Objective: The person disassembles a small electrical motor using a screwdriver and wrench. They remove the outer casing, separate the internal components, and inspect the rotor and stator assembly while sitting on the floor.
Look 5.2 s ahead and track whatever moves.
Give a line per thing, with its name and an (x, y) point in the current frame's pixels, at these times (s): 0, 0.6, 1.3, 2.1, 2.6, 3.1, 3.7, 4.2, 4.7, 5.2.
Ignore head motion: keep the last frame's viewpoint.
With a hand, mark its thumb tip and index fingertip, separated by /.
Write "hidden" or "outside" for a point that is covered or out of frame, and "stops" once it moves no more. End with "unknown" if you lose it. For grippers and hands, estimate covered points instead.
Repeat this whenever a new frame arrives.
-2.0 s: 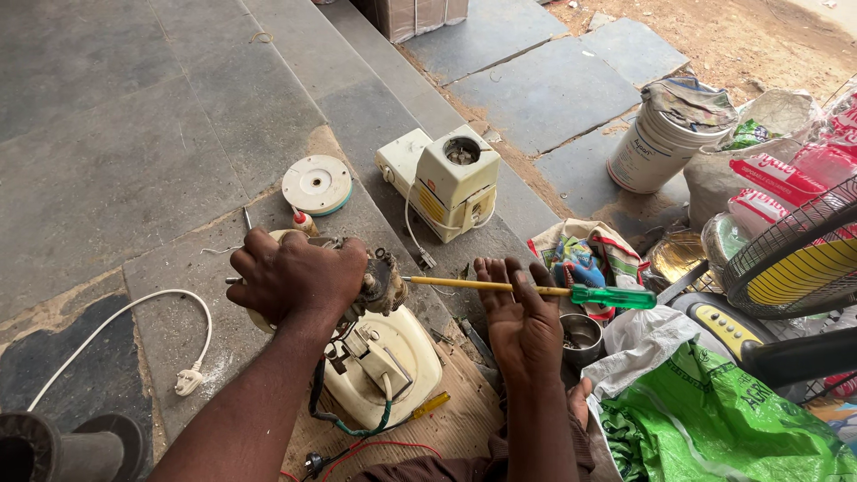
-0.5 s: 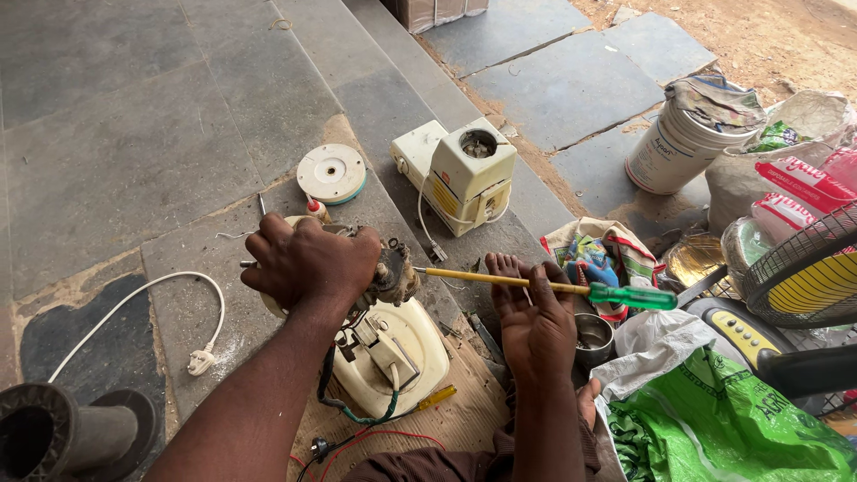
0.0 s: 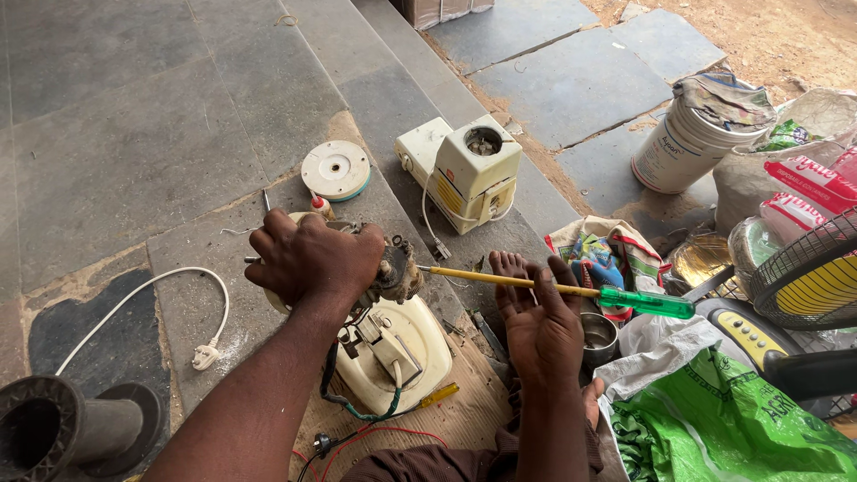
long screwdriver with green handle and yellow shaft: (560, 288) (562, 284) (569, 296) (492, 415) (453, 468) stops
motor stator with dusty windings: (367, 268) (367, 267) (364, 267) (330, 259) (327, 263) (325, 262) (330, 263) (331, 261) (329, 257) (329, 254)
metal motor end cover with gearbox: (396, 272) (395, 270) (390, 272) (333, 316) (321, 331) (321, 330) (324, 332) (328, 328) stops
left hand: (364, 243)/(312, 238) (363, 239)/(311, 234) (364, 242)/(316, 233) (363, 266)/(347, 230) (365, 292)/(347, 242) (366, 289)/(348, 241) (365, 287)/(350, 238) (367, 286)/(349, 240) (368, 282)/(351, 238) (365, 277)/(348, 236)
right hand: (545, 281)/(556, 266) (553, 280)/(561, 265) (536, 299)/(565, 266) (516, 445)/(501, 428) (406, 326)/(388, 334) (372, 336)/(374, 342) (422, 304)/(398, 323) (390, 308)/(384, 316) (390, 313)/(395, 321) (414, 275)/(398, 305)

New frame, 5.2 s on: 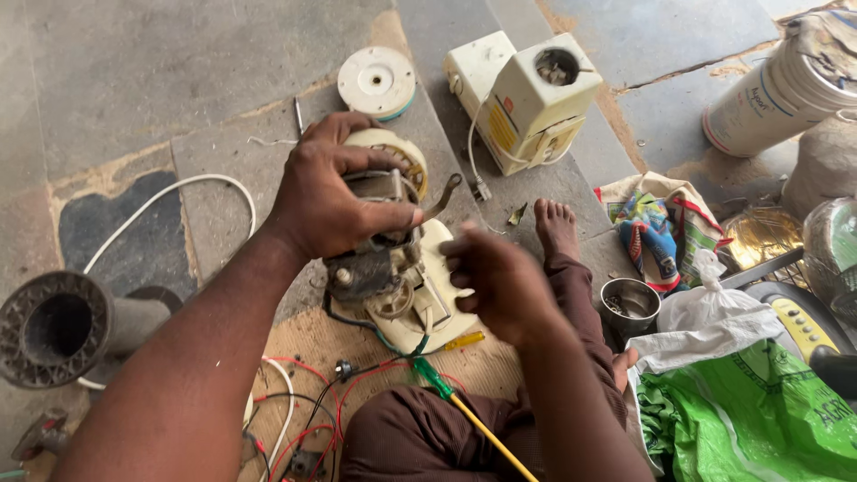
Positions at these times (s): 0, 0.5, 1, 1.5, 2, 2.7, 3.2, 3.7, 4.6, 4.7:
motor stator with dusty windings: (375, 191) (379, 193) (381, 202) (381, 203) (377, 202) (383, 191) (397, 222) (399, 220) (430, 254) (432, 258)
metal motor end cover with gearbox: (367, 266) (372, 269) (375, 277) (376, 276) (372, 281) (378, 276) (403, 267) (419, 266) (475, 311) (478, 318)
cream table fan stand: (420, 284) (421, 288) (398, 306) (398, 306) (407, 300) (425, 260) (388, 304) (370, 319) (370, 312) (369, 312)
long thin metal bolt: hidden hidden (431, 267) (431, 277) (428, 268) (501, 280) hidden hidden hidden hidden
left hand: (414, 223)/(397, 173) (419, 223)/(401, 174) (420, 230)/(401, 184) (421, 230)/(401, 182) (420, 230)/(398, 183) (423, 219)/(406, 168) (425, 163)/(391, 114) (409, 158)/(395, 128) (415, 152)/(396, 128) (415, 151)/(398, 125)
right hand: (465, 226)/(442, 256) (476, 220)/(428, 270) (439, 261)/(437, 269) (439, 273)/(440, 279) (425, 268)/(430, 284) (506, 297)/(510, 298) (502, 195)/(483, 215) (405, 176)/(391, 204) (462, 227)/(445, 259) (465, 230)/(447, 265)

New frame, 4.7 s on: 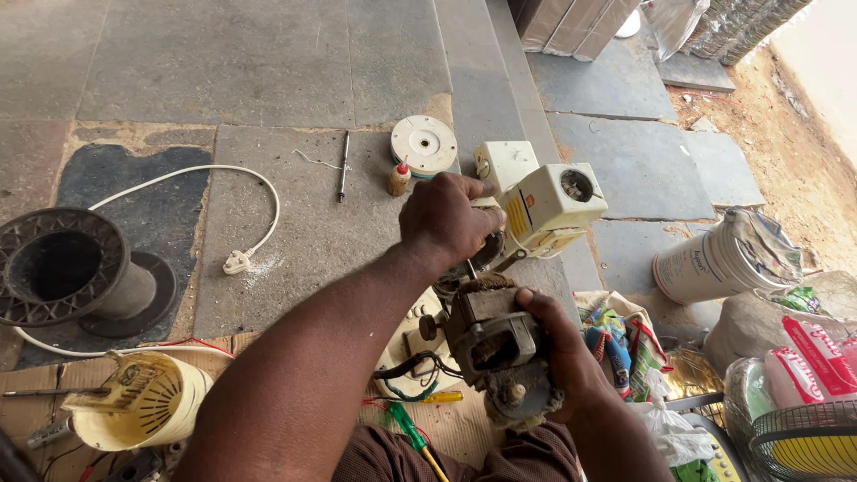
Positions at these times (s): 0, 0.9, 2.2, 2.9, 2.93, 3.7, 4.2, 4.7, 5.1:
motor stator with dusty windings: (485, 307) (507, 326) (510, 420) outside outside outside outside outside outside
metal motor end cover with gearbox: (512, 371) (530, 401) outside outside outside outside outside outside outside
rotor with long steel shaft: (473, 273) (481, 289) (500, 370) (531, 466) (533, 471) (534, 452) outside outside outside
cream table fan stand: (422, 335) (427, 335) (437, 348) (411, 320) (411, 324) stops
left hand: (502, 216)/(489, 191) (505, 223)/(481, 189) (527, 311)/(486, 253) (443, 237)/(389, 222) (443, 232)/(389, 221) (428, 179)/(337, 142) outside outside/(478, 472) outside
right hand: (527, 292)/(490, 317) (548, 313)/(506, 322) (536, 426)/(527, 378) outside/(524, 472) outside/(522, 468) outside/(546, 453) outside/(527, 461) outside/(484, 469) outside/(470, 475)

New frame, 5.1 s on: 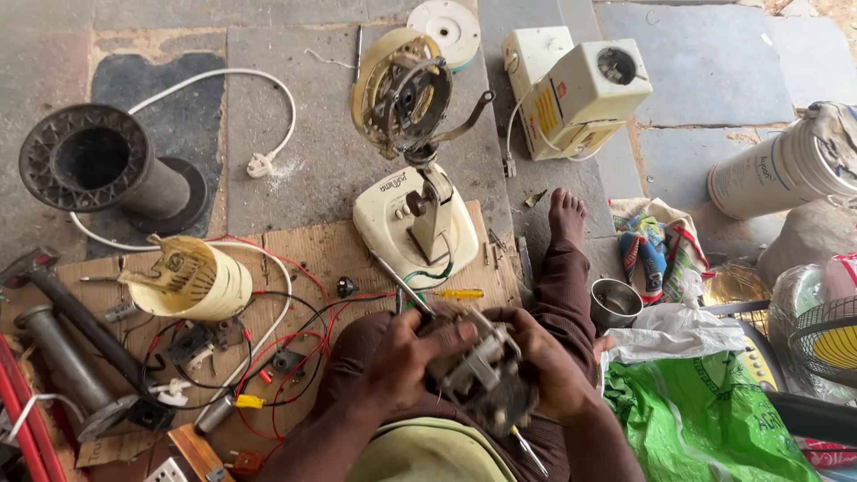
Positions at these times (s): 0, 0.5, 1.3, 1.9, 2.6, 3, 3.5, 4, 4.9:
motor stator with dusty windings: (453, 341) (437, 310) (319, 252) (320, 264) (348, 279) (341, 281) (362, 278) (379, 275) (392, 312)
metal motor end cover with gearbox: (489, 382) (478, 348) (373, 232) (376, 251) (416, 275) (436, 269) (463, 298) (469, 297) (434, 325)
rotor with long steel shaft: (428, 312) (398, 289) (266, 294) (280, 293) (295, 291) (281, 300) (305, 289) (318, 281) (342, 294)
left hand: (471, 319)/(470, 313) (443, 303)/(445, 289) (294, 233)/(317, 212) (298, 258)/(322, 232) (358, 273)/(359, 248) (335, 266)/(347, 248) (350, 271)/(352, 242) (379, 274)/(381, 242) (397, 288)/(399, 275)
right hand: (540, 336)/(484, 314) (498, 387)/(482, 303) (388, 328)/(390, 293) (414, 273)/(419, 254) (440, 267)/(440, 224) (463, 260)/(446, 246) (487, 285)/(454, 265) (479, 277)/(439, 263) (483, 278)/(469, 295)

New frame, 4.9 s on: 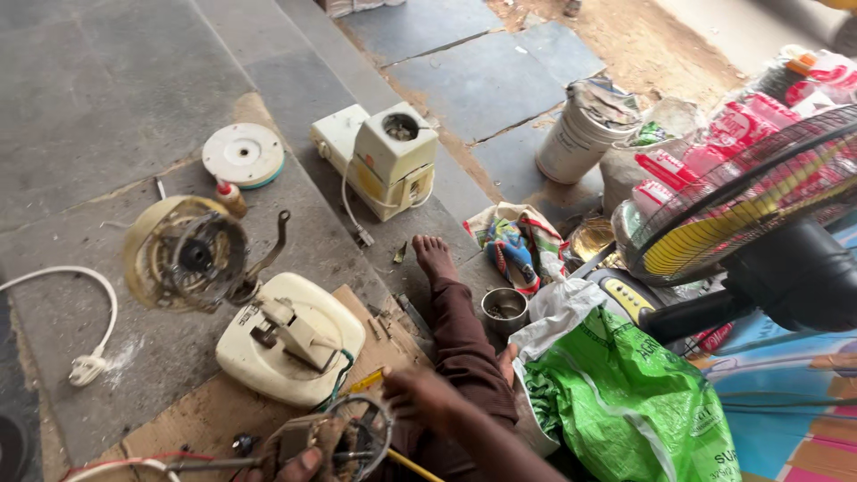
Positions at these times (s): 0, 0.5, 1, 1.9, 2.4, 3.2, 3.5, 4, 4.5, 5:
motor stator with dusty windings: (311, 449) (339, 442) (382, 445) (370, 447) (329, 443) (302, 450) (278, 453) (229, 457) (185, 430) outside
metal motor end cover with gearbox: (359, 435) (381, 424) hidden hidden (374, 423) (354, 418) (330, 431) (292, 434) (251, 421) (252, 434)
rotor with long steel shaft: (248, 463) (303, 446) (325, 435) (328, 438) (322, 439) (363, 434) (404, 423) (447, 389) (428, 376) (420, 347)
left hand: (304, 423)/(303, 406) (370, 452)/(344, 418) (410, 453)/(357, 421) (389, 457)/(371, 427) (331, 439)/(319, 412) (301, 443)/(302, 421) (258, 443)/(274, 417) (183, 458)/(207, 434) (165, 420)/(162, 408) outside/(184, 473)
right hand: (383, 364)/(380, 385) (335, 377)/(334, 366) (271, 433)/(275, 422) (284, 406)/(289, 380) (402, 440)/(395, 447) (410, 425)/(411, 447) (449, 413)/(446, 435) (495, 388)/(484, 407) (476, 380)/(464, 398) (453, 364)/(444, 371)

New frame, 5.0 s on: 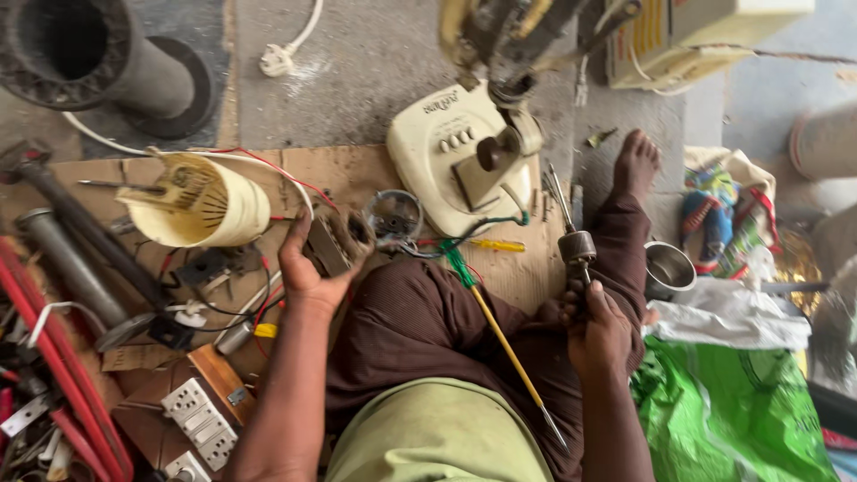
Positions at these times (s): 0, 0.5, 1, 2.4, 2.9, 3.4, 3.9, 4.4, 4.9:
motor stator with dusty windings: (337, 241) (337, 267) (341, 266) (344, 266) (344, 270) (341, 264) (341, 251) (393, 307) (384, 333)
metal motor end cover with gearbox: (394, 218) (390, 233) (390, 233) (387, 231) (381, 232) (376, 232) (371, 219) (424, 257) (436, 271)
rotor with long steel shaft: (576, 246) (543, 227) (537, 233) (590, 279) (552, 279) (554, 284) (560, 290) (584, 293) (542, 302)
left hand: (303, 214)/(326, 210) (303, 249)/(318, 241) (311, 243)/(327, 242) (389, 205)/(377, 211) (369, 248)/(345, 234) (353, 290)/(335, 228) (349, 280)/(328, 221) (407, 347)/(375, 280) (420, 360)/(362, 292)
right hand: (599, 286)/(583, 284) (547, 255)/(545, 255) (522, 243)/(554, 229) (592, 297)/(601, 260) (559, 293)/(564, 262) (561, 296)/(564, 266) (569, 301)/(572, 272) (590, 312)/(596, 275) (540, 324)/(554, 281)

